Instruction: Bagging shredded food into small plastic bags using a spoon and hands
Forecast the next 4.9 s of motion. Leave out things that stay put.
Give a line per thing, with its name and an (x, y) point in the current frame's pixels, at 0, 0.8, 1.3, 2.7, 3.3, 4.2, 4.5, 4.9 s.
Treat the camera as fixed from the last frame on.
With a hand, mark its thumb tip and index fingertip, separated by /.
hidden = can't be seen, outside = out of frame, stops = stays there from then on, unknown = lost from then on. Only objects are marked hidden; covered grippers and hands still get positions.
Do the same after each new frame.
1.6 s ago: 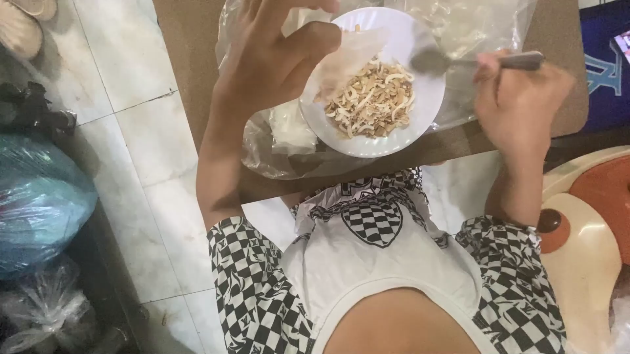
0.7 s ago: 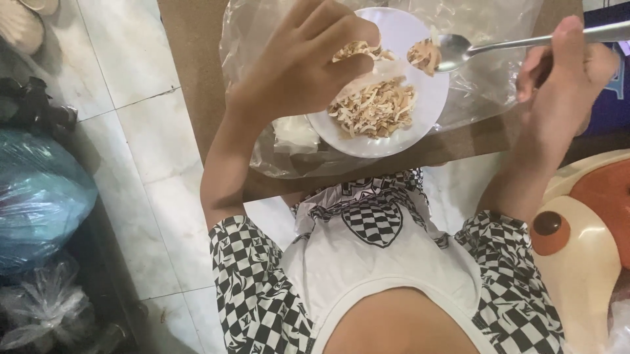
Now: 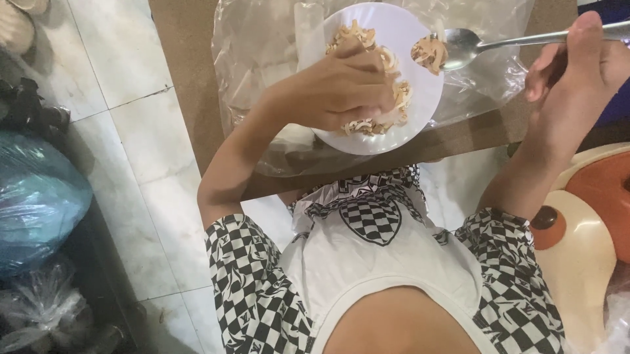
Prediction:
metal spoon: (532, 40) (516, 65) (516, 55) (496, 49) (503, 55) outside outside outside
small clear plastic bag: (379, 106) (371, 97) (385, 98) (368, 75) (380, 56) (379, 49) (384, 45) (385, 43)
left hand: (379, 109)/(377, 116) (373, 83)/(365, 91) (406, 94)/(379, 94) (386, 53)/(361, 55) (388, 14)/(361, 38) outside/(388, 3) outside/(391, 5) (398, 4)/(395, 7)
right hand: (589, 18)/(551, 71) (560, 40)/(513, 91) (570, 32)/(521, 85) (525, 27)/(487, 78) (543, 35)/(500, 79) outside/(531, 12) outside outside

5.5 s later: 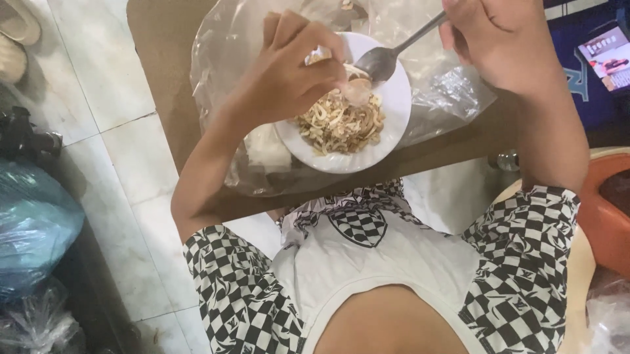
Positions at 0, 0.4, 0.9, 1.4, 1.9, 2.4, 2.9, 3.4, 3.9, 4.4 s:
metal spoon: (421, 32) (430, 57) (411, 112) (435, 129) (413, 138) (417, 126) (439, 132) (429, 130) (469, 116) (433, 91)
small clear plastic bag: (352, 90) (351, 93) (357, 94) (364, 95) (359, 90) (351, 84) (356, 84) (366, 74) (339, 76) (333, 75)
left hand: (349, 67)/(330, 83) (326, 72)/(317, 99) (350, 87)/(325, 98) (332, 74)/(328, 98) (345, 74)/(341, 88) (367, 107)/(366, 27) (352, 110)/(362, 82) (368, 100)/(389, 59) (290, 44)/(315, 50) (308, 45)/(320, 53)
right hand: outside/(454, 46) (457, 28)/(452, 69) (406, 131)/(427, 114) (434, 168)/(450, 131) (400, 157)/(431, 135) (418, 154)/(426, 125) (449, 162)/(444, 132) (429, 171)/(438, 140) (513, 134)/(480, 135) (470, 89)/(426, 100)

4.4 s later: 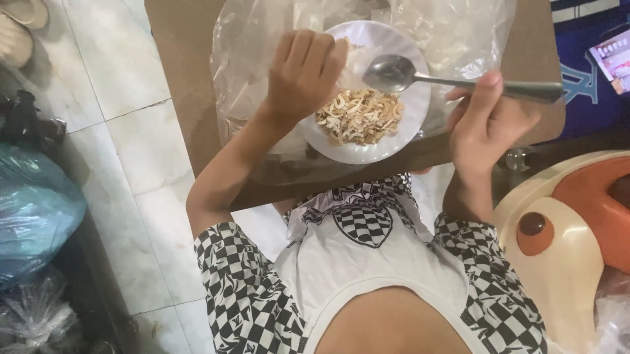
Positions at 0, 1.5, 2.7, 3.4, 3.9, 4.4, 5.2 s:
metal spoon: (458, 84) (479, 71) (449, 48) (416, 33) (426, 84) (449, 52) (414, 44)
small clear plastic bag: (354, 67) (347, 73) (318, 52) (328, 58) (321, 56) (311, 58) (293, 42)
left hand: (331, 36)/(342, 44) (362, 94)/(336, 53) (325, 66)/(316, 33) (331, 70)/(324, 46) (328, 72)/(320, 41) (333, 75)/(320, 54) (313, 50)/(306, 22)
right hand: (498, 81)/(448, 94) (541, 63)/(500, 80) (474, 28)/(447, 63) (439, 10)/(410, 60) (445, 100)/(456, 93) (464, 45)/(448, 64) (421, 25)/(411, 66)

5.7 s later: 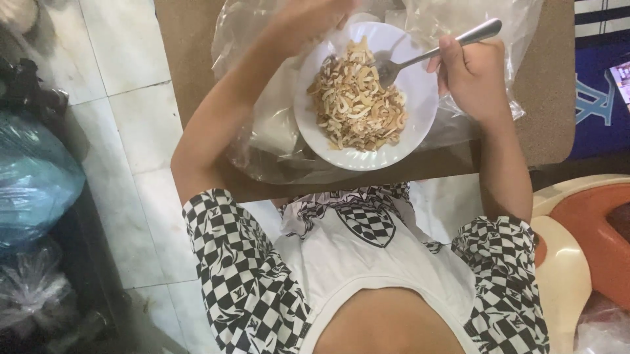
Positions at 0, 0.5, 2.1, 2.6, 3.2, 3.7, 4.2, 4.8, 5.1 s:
metal spoon: (435, 52) (433, 53) (430, 52) (425, 52) (467, 39) (430, 36) (464, 48) (405, 36) (414, 34)
small clear plastic bag: (330, 28) hidden hidden (290, 39) (338, 61) (347, 64) (323, 46) (323, 56) (320, 51)
left hand: outside/(337, 28) (348, 21)/outside (335, 10)/(323, 25) (314, 8)/outside (350, 83)/(348, 38) (366, 86)/(358, 43) (344, 59)/(343, 44) (345, 74)/(343, 51) (343, 77)/(340, 45)
right hand: (446, 35)/(431, 73) (445, 36)/(425, 71) (443, 36)/(425, 70) (440, 30)/(421, 70) (491, 14)/(464, 59) (455, 15)/(424, 66) (483, 51)/(462, 61) (413, 8)/(420, 65) (432, 3)/(428, 56)

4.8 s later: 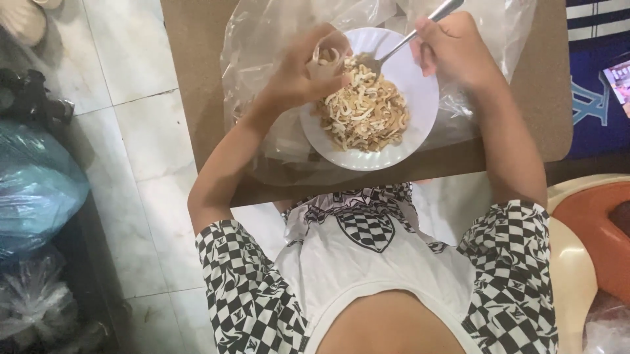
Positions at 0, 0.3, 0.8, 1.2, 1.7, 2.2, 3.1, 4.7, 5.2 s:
metal spoon: (407, 39) (415, 37) (463, 11) (426, 19) (405, 67) (467, 31) (445, 33) (443, 51) (443, 50)
small clear plastic bag: (328, 59) (325, 54) (323, 52) (338, 59) (332, 56) (310, 57) (299, 34) hidden outside
left hand: (350, 76)/(347, 54) (348, 78)/(344, 49) (346, 71)/(339, 44) (353, 83)/(349, 41) (359, 77)/(347, 37) (327, 49)/(332, 32) (328, 17)/(318, 9) unknown
right hand: (414, 12)/(421, 67) (433, 7)/(429, 58) outside/(505, 27) outside/(454, 39) (411, 59)/(410, 89) (489, 26)/(476, 49) (462, 16)/(447, 52) (460, 35)/(450, 67) (459, 37)/(448, 70)

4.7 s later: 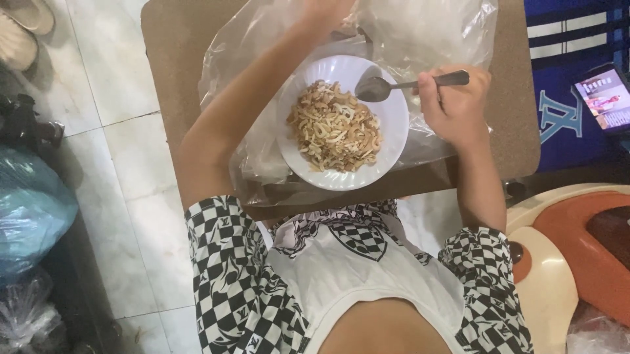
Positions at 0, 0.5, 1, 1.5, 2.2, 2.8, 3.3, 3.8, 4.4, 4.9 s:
metal spoon: (411, 85) (412, 83) (424, 78) (483, 66) (439, 79) (391, 85) (387, 89) (382, 95) (454, 120) (406, 104)
small clear plastic bag: hidden hidden (309, 37) (354, 53) (364, 87) (363, 100) (353, 97) (358, 100) (319, 69) (328, 87)
right hand: (425, 72)/(420, 98) (425, 72)/(419, 99) (444, 65)/(430, 93) (527, 70)/(483, 88) (468, 74)/(451, 91) (423, 76)/(393, 95) (411, 79)/(391, 106) (403, 83)/(397, 122) (472, 106)/(462, 138) (420, 90)/(405, 122)

